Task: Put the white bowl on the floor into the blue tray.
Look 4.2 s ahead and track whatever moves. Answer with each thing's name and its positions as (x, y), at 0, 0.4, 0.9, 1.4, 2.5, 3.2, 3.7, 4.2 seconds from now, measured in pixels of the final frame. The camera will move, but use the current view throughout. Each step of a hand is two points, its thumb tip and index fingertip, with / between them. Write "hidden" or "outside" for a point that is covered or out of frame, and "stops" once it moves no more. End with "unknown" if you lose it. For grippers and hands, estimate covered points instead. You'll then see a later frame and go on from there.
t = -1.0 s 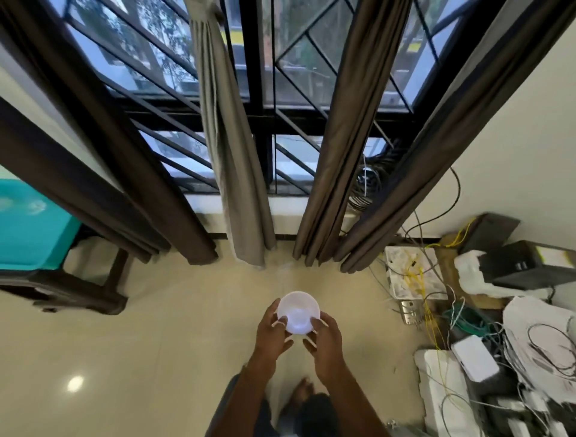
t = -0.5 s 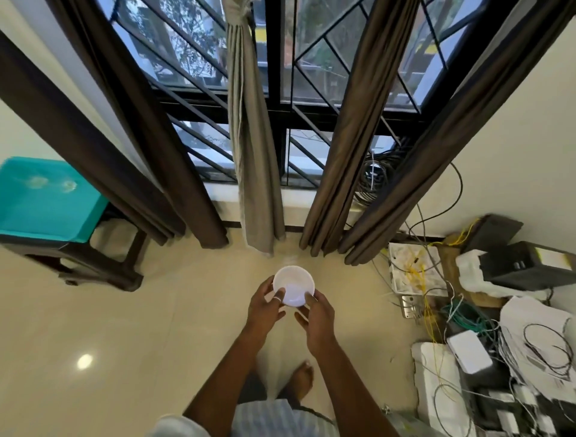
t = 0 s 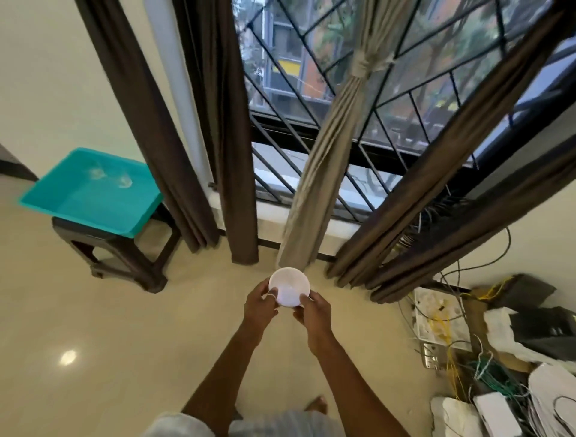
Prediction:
small white bowl: (289, 287) (221, 276) (191, 256) (173, 211) (107, 179) (134, 182) (143, 180) (141, 182)
left hand: (274, 289)/(275, 279) (204, 279)/(208, 269) (178, 254)/(177, 250) (160, 211)/(159, 206) (95, 182)/(95, 178) (119, 183)/(128, 180) (128, 182)/(136, 180) (124, 185)/(128, 183)
right hand: (302, 298)/(299, 291) (233, 290)/(231, 282) (204, 264)/(205, 258) (186, 215)/(190, 213) (114, 182)/(124, 181) (140, 188)/(147, 186) (143, 186)/(155, 186) (135, 186)/(151, 190)

